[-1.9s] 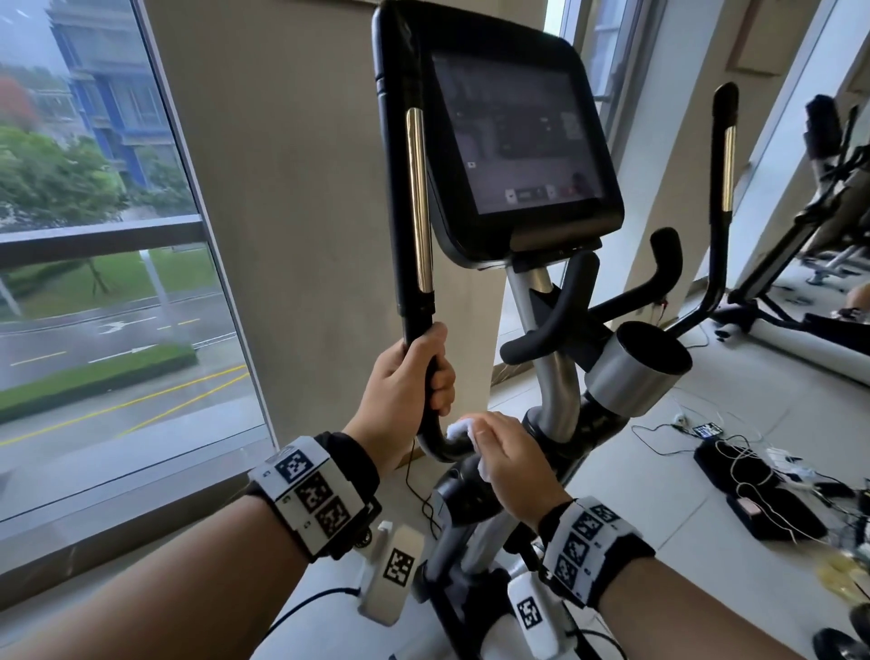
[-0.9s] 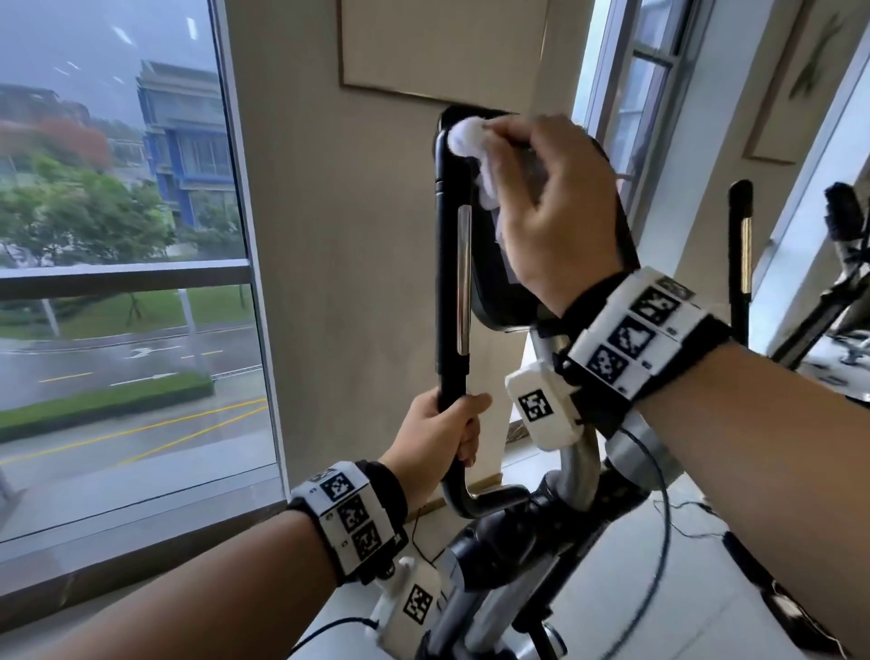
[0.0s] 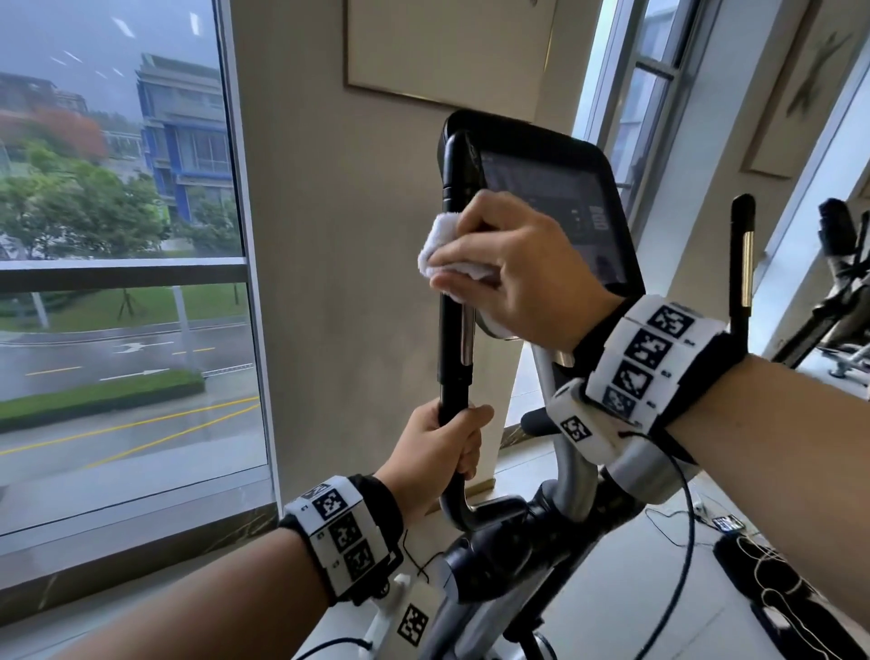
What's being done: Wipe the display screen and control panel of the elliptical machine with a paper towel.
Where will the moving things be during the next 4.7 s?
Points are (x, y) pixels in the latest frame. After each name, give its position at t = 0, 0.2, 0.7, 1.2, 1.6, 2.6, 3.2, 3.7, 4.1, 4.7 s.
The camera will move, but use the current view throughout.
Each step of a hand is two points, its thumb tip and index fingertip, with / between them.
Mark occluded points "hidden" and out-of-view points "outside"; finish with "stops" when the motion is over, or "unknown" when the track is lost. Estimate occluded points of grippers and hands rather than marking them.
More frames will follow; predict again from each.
white paper towel: (446, 250) (449, 257) (612, 305) (602, 368) (614, 343) (576, 435) (551, 468) (644, 483) (764, 480) (710, 453)
left hand: (487, 414)/(462, 428) (486, 415)/(461, 429) (484, 414)/(462, 429) (484, 415)/(459, 433) (486, 416)/(459, 433) (489, 413)/(457, 430) (489, 401)/(456, 391) (638, 463)/(606, 455) (640, 366)/(609, 361) (609, 361)/(588, 394)
right hand: (436, 281)/(435, 262) (438, 286)/(436, 269) (596, 315)/(597, 312) (587, 382)/(589, 374) (607, 341)/(606, 346) (606, 408)/(585, 415) (568, 436)/(560, 462) (653, 461)/(646, 480) (782, 476)/(762, 485) (728, 434)/(685, 438)

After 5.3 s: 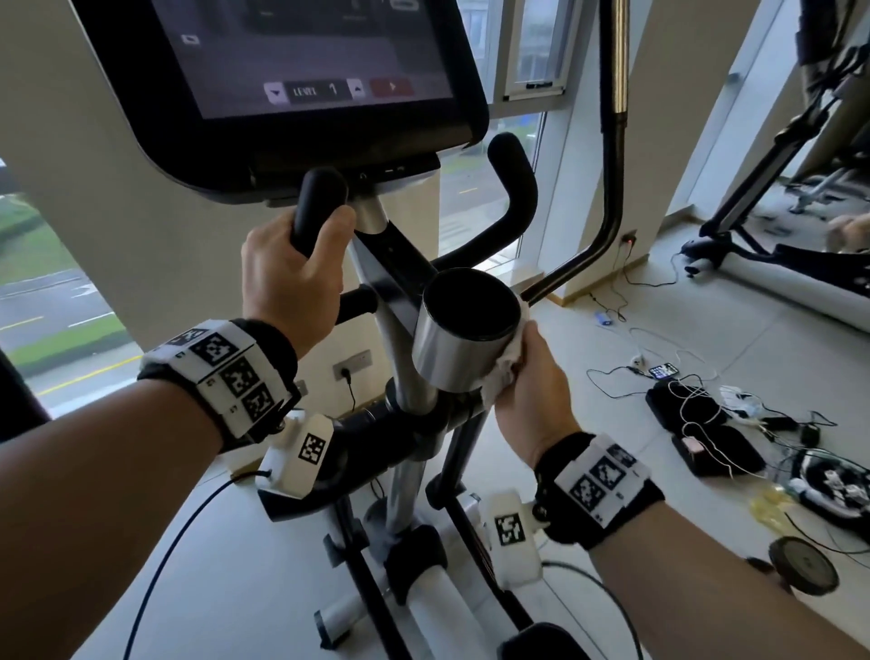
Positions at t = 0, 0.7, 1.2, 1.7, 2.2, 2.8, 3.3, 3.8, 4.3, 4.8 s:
white paper towel: (506, 365) (469, 391) (504, 398) (396, 315) (421, 320) (424, 332) (547, 303) (501, 289) (450, 282) (465, 319)
right hand: (522, 324)/(501, 352) (502, 342)/(481, 341) (536, 365)/(518, 379) (404, 311)/(406, 310) (439, 383)/(437, 376) (456, 387)/(430, 370) (548, 272)/(536, 266) (463, 267)/(457, 271) (450, 260)/(426, 273) (479, 317)/(443, 326)

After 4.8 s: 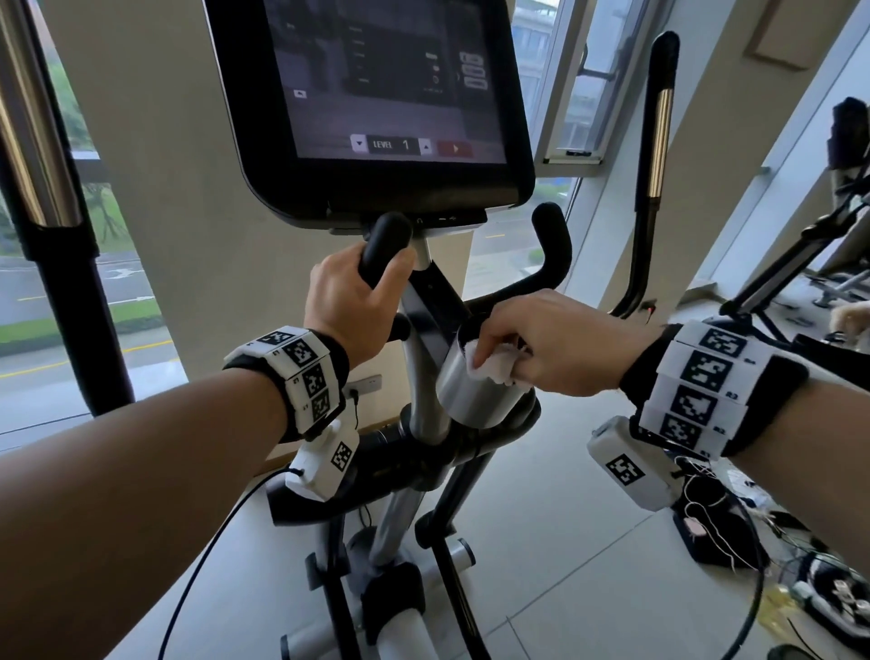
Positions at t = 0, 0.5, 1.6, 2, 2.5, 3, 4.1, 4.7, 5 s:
white paper towel: (495, 361) (523, 333) (449, 307) (449, 300) (449, 293) (456, 286) (467, 306) (439, 304) (418, 335)
right hand: (508, 361)/(475, 363) (540, 330)/(517, 332) (453, 310)/(437, 308) (446, 291)/(427, 293) (442, 281)/(424, 282) (460, 280)/(447, 269) (470, 305)/(478, 310) (411, 282)/(419, 285) (423, 329)/(414, 327)

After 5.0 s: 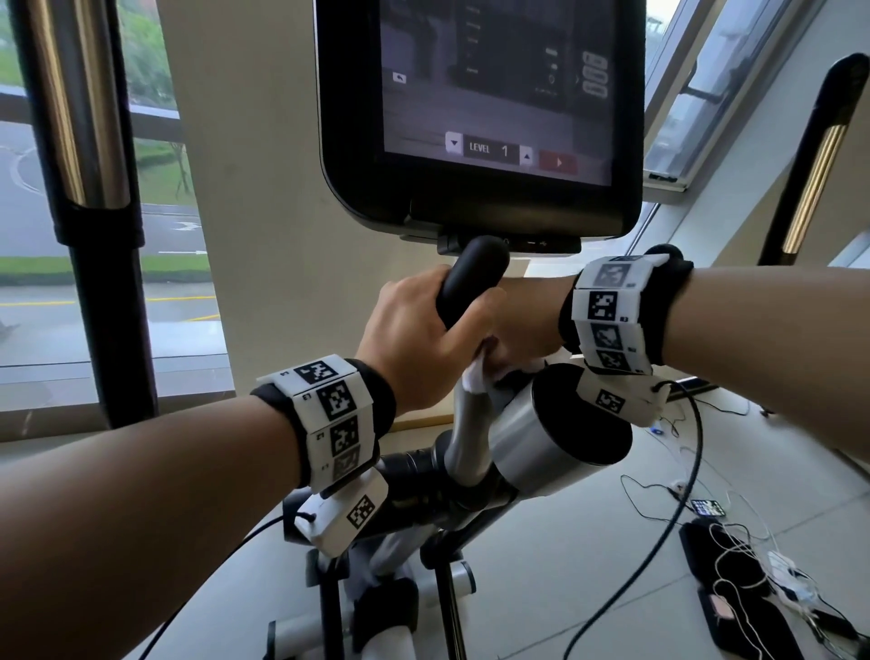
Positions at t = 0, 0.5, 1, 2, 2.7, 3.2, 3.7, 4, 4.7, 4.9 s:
white paper towel: (478, 372) (486, 367) (581, 331) (673, 290) (618, 258) (606, 297) (600, 342) (706, 288) (846, 201) (848, 163)
left hand: (494, 292)/(467, 324) (495, 292)/(465, 324) (497, 291)/(463, 325) (511, 228)/(507, 271) (521, 229)/(500, 274) (528, 233)/(505, 267) (538, 238)/(512, 262) (723, 144)/(656, 166) (677, 228)/(674, 240) (681, 226)/(676, 248)
right hand: (486, 366)/(476, 361) (486, 362)/(477, 348) (575, 322)/(563, 314) (689, 270)/(659, 272) (644, 264)/(615, 246) (614, 332)/(606, 335) (621, 381)/(579, 366) (728, 313)/(682, 280) (869, 184)/outside (855, 150)/outside

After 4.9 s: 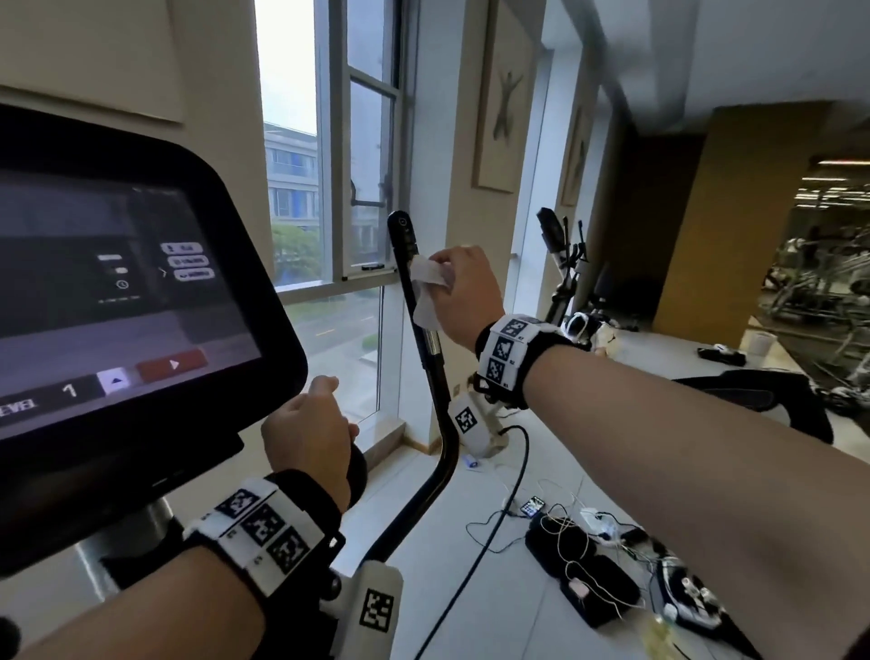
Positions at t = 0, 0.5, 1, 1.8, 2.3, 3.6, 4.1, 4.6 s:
white paper towel: (428, 287) (412, 266) (394, 245) (402, 272) (413, 309) (451, 460) (408, 492) (364, 543)
left hand: (330, 383)/(335, 405) (321, 383)/(325, 417) (322, 384)/(328, 423) (327, 383)/(332, 413) (326, 385)/(333, 417) (332, 387)/(336, 421) (333, 387)/(331, 424) (332, 387)/(342, 427)
right hand: (426, 279)/(434, 267) (401, 261)/(415, 260) (388, 215)/(407, 223) (395, 249)/(413, 258) (404, 293)/(423, 297) (449, 470)/(454, 452) (401, 511)/(423, 477) (345, 602)/(346, 576)

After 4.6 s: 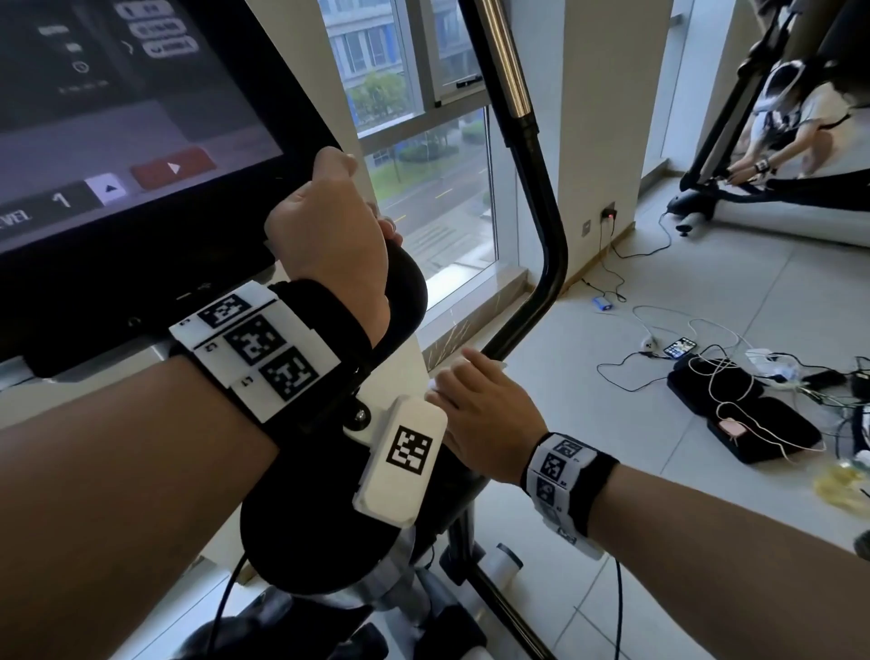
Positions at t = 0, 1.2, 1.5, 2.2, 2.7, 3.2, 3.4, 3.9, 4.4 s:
white paper towel: (454, 369) (576, 316) (535, 317) (497, 377) (472, 418) (533, 413) (498, 341) (152, 277) (194, 316)
left hand: (355, 168)/(361, 210) (351, 165)/(361, 214) (350, 162)/(362, 211) (349, 165)/(358, 214) (351, 165)/(353, 204) (368, 186)/(361, 202) (274, 182)/(278, 206) outside outside/(17, 488)
right hand: (437, 422)/(439, 399) (592, 306)/(571, 315) (553, 294)/(525, 298) (469, 411)/(460, 430) (475, 416)/(464, 425) (528, 361)/(530, 369) (500, 276)/(508, 285) (122, 224)/(107, 248) (241, 330)/(191, 289)

